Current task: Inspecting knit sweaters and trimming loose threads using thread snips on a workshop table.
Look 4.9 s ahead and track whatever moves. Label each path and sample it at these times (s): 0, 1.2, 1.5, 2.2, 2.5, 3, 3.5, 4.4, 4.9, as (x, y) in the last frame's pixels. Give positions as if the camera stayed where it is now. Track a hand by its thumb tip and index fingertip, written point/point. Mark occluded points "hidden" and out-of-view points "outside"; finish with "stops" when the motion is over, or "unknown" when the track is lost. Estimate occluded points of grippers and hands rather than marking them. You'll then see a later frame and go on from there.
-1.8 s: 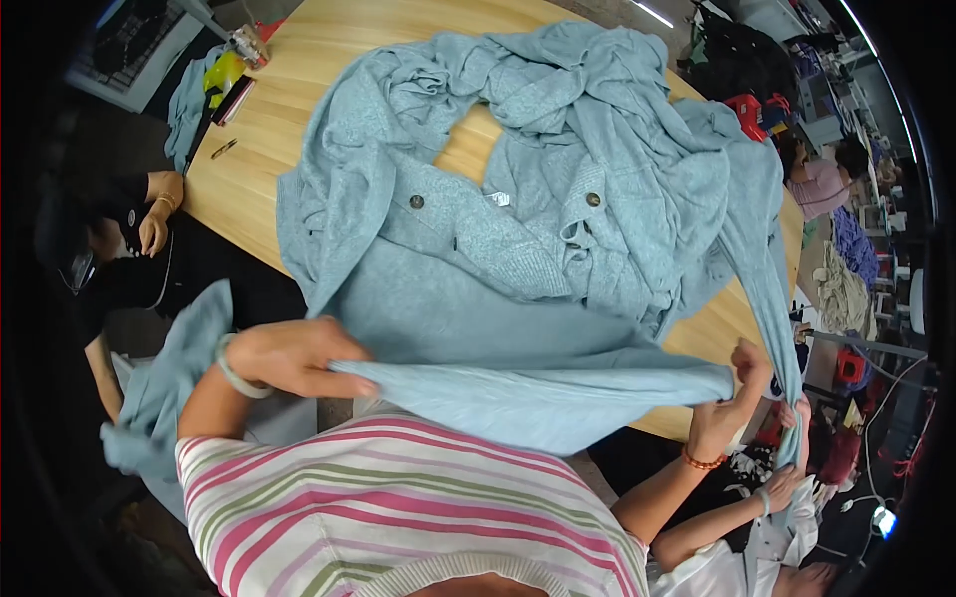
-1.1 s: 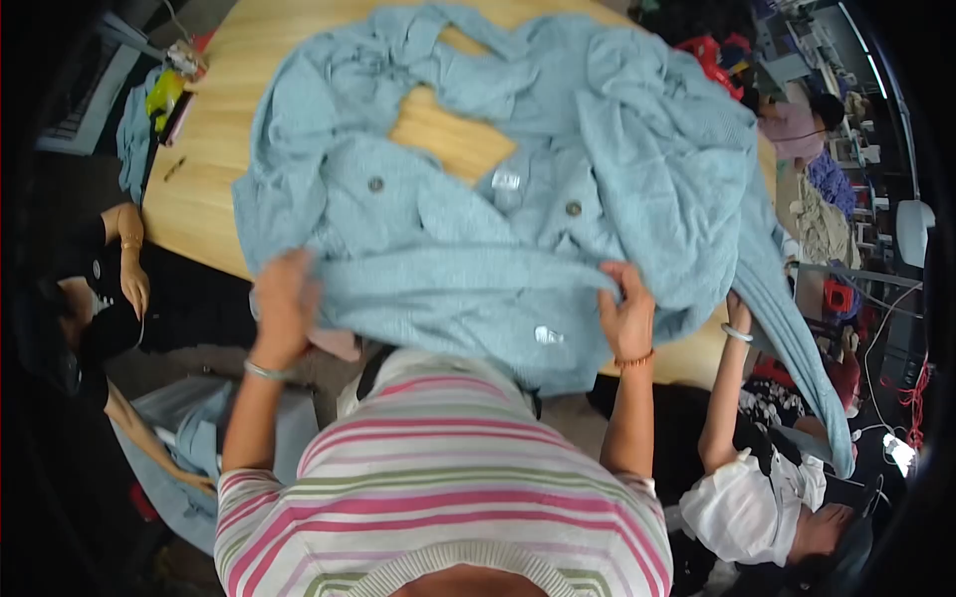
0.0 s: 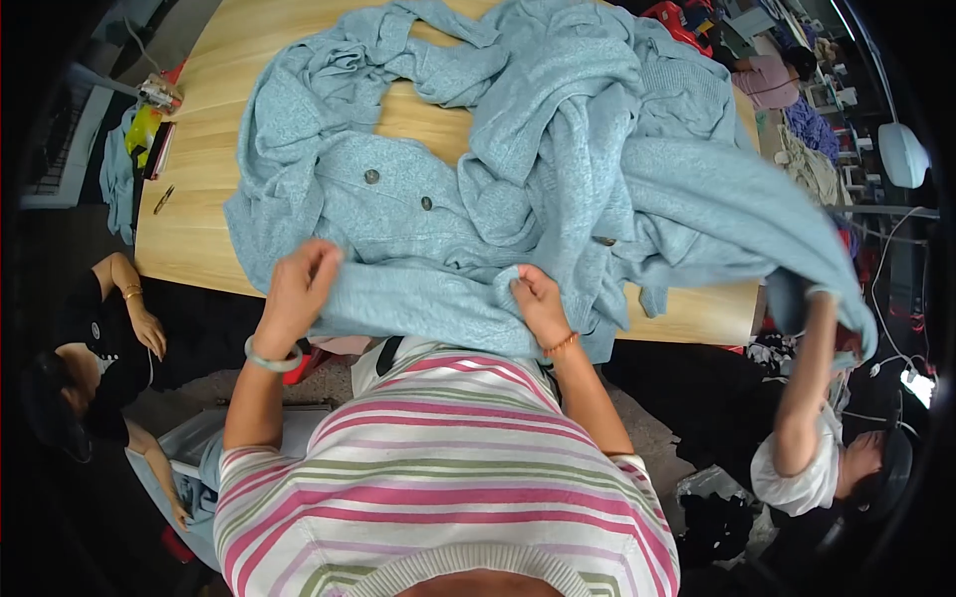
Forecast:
light blue knit cardigan: (418, 269) (411, 259) (552, 244) (550, 235) (549, 238) (516, 243) (532, 243) (551, 211) (586, 209)
left hand: (340, 263)/(335, 261) (246, 237)/(242, 238) (369, 184)/(343, 159) (492, 188)/(482, 152) (500, 227)/(495, 200) (433, 229)/(441, 220) (475, 242)/(478, 232) (521, 246)/(517, 237) (529, 175)/(525, 168)
right hand: (506, 287)/(499, 280) (553, 205)/(551, 191) (826, 241)/(806, 212) (700, 216)/(698, 214) (598, 215)/(596, 201) (555, 223)/(556, 221) (578, 233)/(582, 232) (556, 245)/(557, 236) (539, 230)/(540, 218)

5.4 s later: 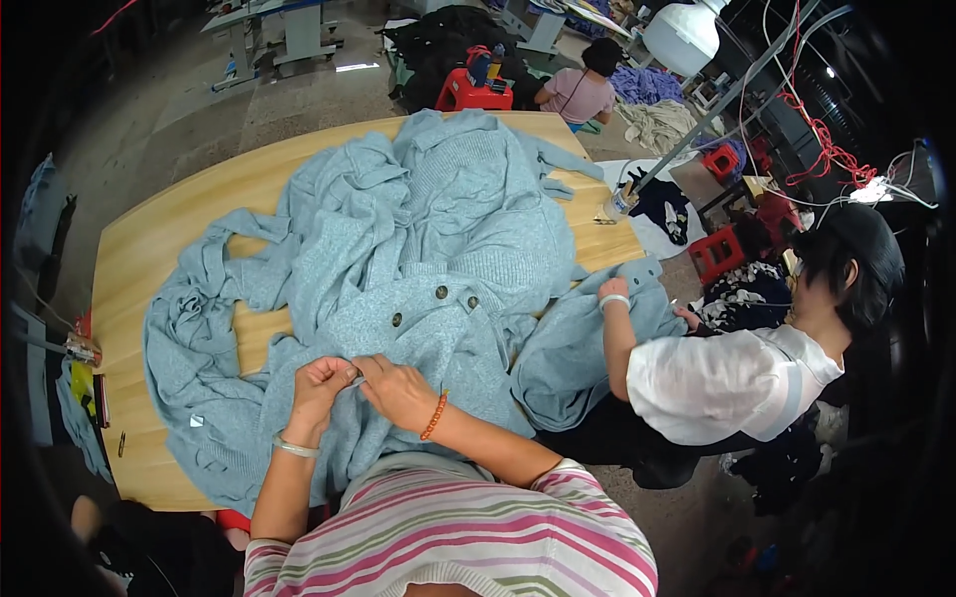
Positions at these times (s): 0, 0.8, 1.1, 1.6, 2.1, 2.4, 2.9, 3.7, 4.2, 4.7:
light blue knit cardigan: (411, 343) (394, 351) (373, 357) (385, 358) (411, 359) (411, 352) (402, 373) (399, 395) (410, 388) (422, 384)
left hand: (352, 369)/(353, 367) (348, 384)/(349, 379) (349, 382)/(350, 376) (399, 388)/(401, 367) (400, 347)/(396, 333) (396, 342)/(390, 338) (402, 355)/(401, 355) (391, 365)/(393, 359) (376, 364)/(384, 352) (419, 334)/(422, 328)
right hand: (366, 382)/(363, 366) (384, 387)/(365, 374) (371, 388)/(376, 377) (406, 383)/(404, 376) (415, 387)/(411, 377) (417, 380)/(416, 371) (413, 370)/(409, 344) (415, 372)/(408, 367) (453, 382)/(451, 376) (448, 369)/(443, 362)

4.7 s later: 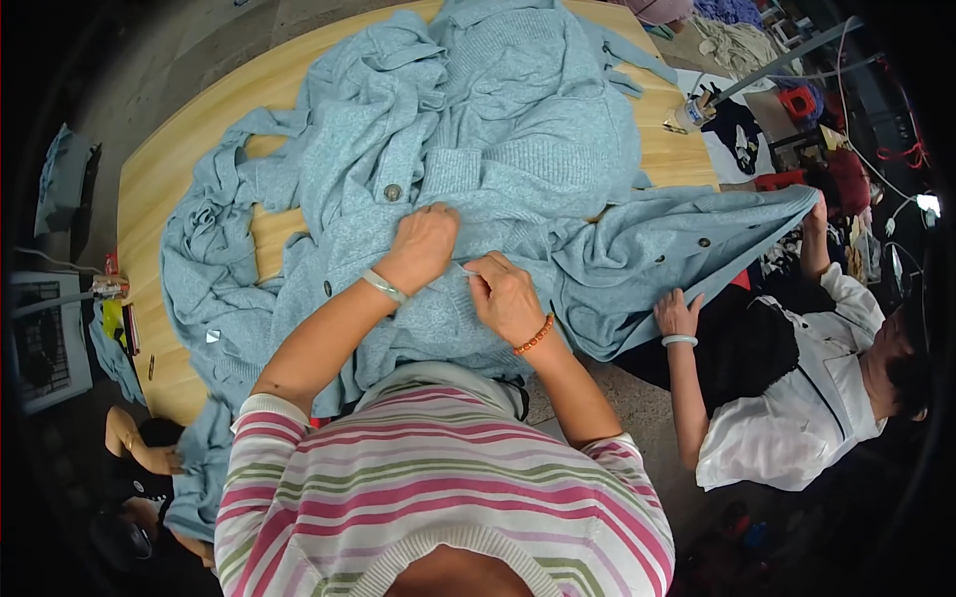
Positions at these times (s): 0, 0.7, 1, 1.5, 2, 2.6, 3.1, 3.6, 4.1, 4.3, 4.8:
light blue knit cardigan: (445, 291) (441, 295) (439, 299) (439, 297) (453, 287) (478, 293) (473, 290) (386, 281) (398, 277) (399, 282) (413, 279)
left hand: (446, 233)/(450, 226) (456, 271)/(462, 263) (451, 262)/(457, 257) (447, 258)/(452, 254) (438, 243)/(432, 236) (481, 225)/(484, 222) (487, 221)/(488, 217) (532, 244)/(526, 245) (513, 251)/(514, 251) (513, 249)/(518, 249) (510, 266)/(506, 242)
right hand: (475, 276)/(470, 267) (477, 274)/(475, 254) (481, 277)/(472, 261) (474, 277)/(469, 263) (492, 292)/(505, 287) (517, 269)/(517, 261) (517, 264)/(513, 255) (540, 258)/(540, 230) (545, 259)/(529, 243) (548, 260)/(531, 244) (550, 244)/(552, 257)

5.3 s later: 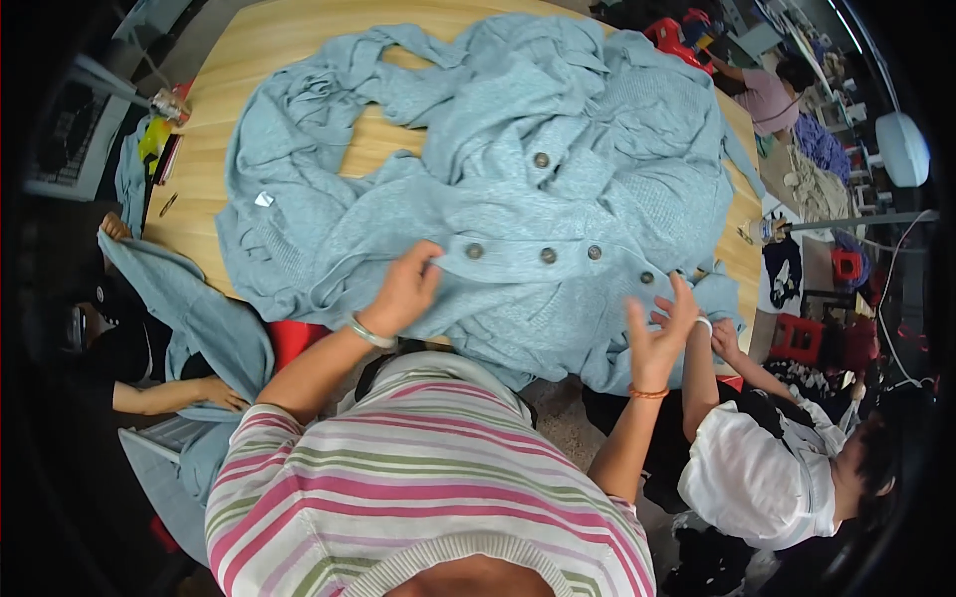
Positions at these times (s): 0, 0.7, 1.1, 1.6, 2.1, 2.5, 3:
light blue knit cardigan: (508, 276) (619, 429) outside (515, 586) (565, 523) hidden hidden
light blue knit cardigan: (287, 142) (287, 142) (287, 142) (287, 142) (273, 190) (328, 176) (344, 228)
left hand: (439, 273)/(443, 259) (346, 242)/(340, 209) (350, 207)/(339, 183) (343, 187)/(327, 160) (243, 201)/(213, 201) (435, 315)/(443, 297) (336, 221)/(334, 211)
right hand: (633, 304)/(666, 280) (679, 567)/(696, 566) outside outside (512, 450)/(514, 456) (544, 353)/(549, 318) (440, 317)/(433, 303)

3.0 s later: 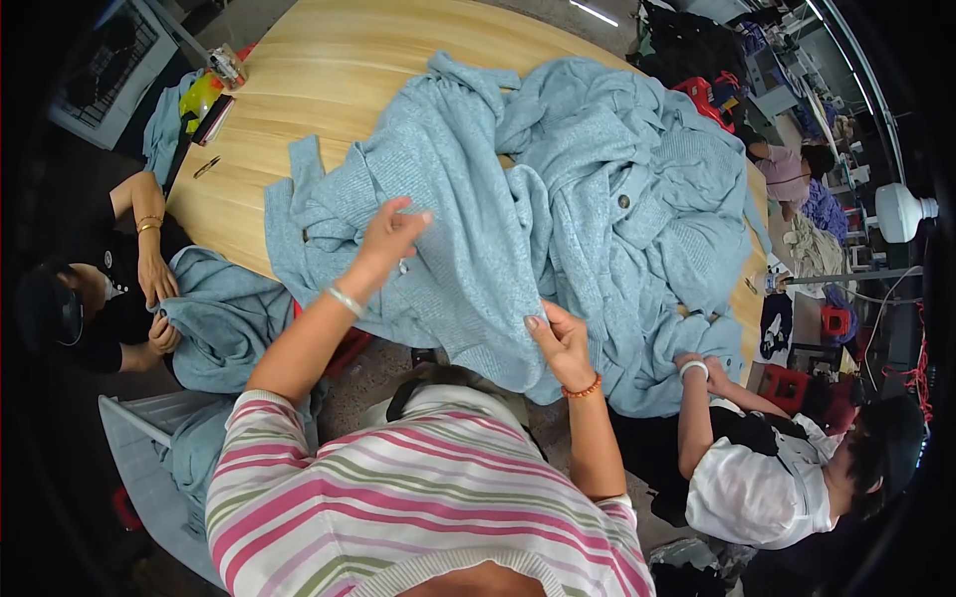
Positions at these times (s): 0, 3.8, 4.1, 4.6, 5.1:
light blue knit cardigan: (448, 224) (561, 229) (547, 230) (549, 224) (533, 194)
left hand: (427, 216)/(418, 207) (446, 294)/(441, 250) (464, 299)/(455, 291) (441, 239)/(435, 222) (475, 172)/(480, 155)
right hand: (527, 321)/(518, 308) (559, 344)/(559, 342) (640, 310)/(632, 293) (674, 238)/(676, 219) (629, 267)/(631, 250)

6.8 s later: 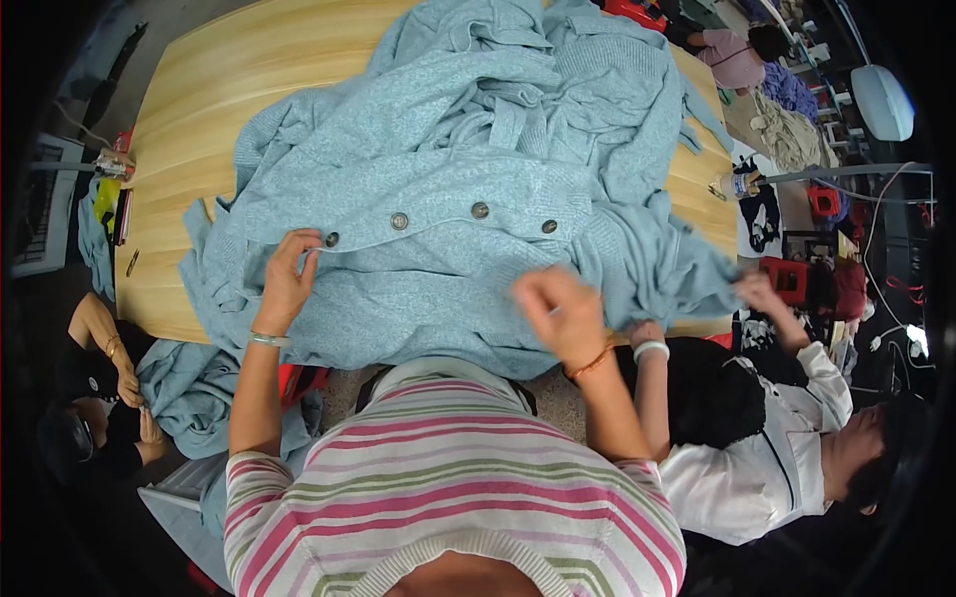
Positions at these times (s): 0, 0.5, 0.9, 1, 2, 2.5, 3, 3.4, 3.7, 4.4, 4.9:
light blue knit cardigan: (418, 239) (427, 229) (431, 226) (424, 229) (380, 258) (392, 255) (378, 261) (382, 257) (391, 255) (392, 256) (393, 240)
left hand: (312, 253)/(314, 244) (313, 247)/(313, 240) (309, 247)/(309, 239) (311, 246)/(310, 238) (350, 296)/(342, 267) (348, 295)/(342, 279) (349, 300)/(343, 284) (348, 299)/(341, 291) (345, 299)/(340, 290) (343, 302)/(338, 292) (350, 304)/(345, 292)
right hand: (519, 293)/(523, 280) (545, 192)/(540, 204) (532, 178)/(547, 188) (530, 176)/(548, 184) (571, 303)/(577, 297) (610, 242)/(594, 230) (458, 301)/(459, 267) (468, 269)/(474, 225) (455, 339)/(460, 330) (520, 293)/(514, 295) (397, 283)/(385, 262)

